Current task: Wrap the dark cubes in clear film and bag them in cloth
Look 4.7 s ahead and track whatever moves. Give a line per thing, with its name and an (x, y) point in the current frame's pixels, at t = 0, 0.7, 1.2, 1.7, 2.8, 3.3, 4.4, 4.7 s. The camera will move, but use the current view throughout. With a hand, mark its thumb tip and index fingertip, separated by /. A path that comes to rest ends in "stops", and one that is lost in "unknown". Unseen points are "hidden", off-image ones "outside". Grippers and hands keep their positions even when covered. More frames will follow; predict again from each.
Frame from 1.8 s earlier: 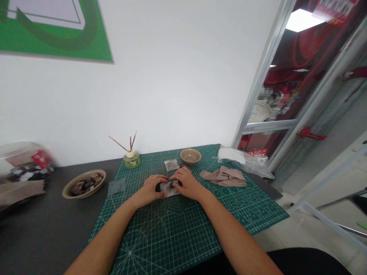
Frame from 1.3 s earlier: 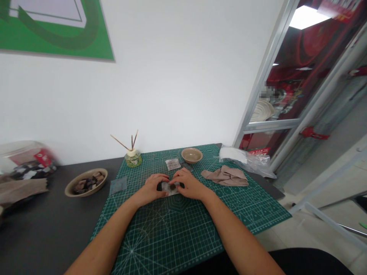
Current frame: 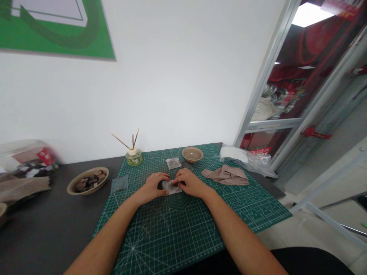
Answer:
right hand: (179, 183)/(170, 185) (175, 188)/(173, 184) (172, 189)/(173, 186) (175, 185)/(174, 181) (176, 186)/(173, 185) (173, 185)/(172, 183) (174, 185)/(170, 185) (176, 184)/(172, 183)

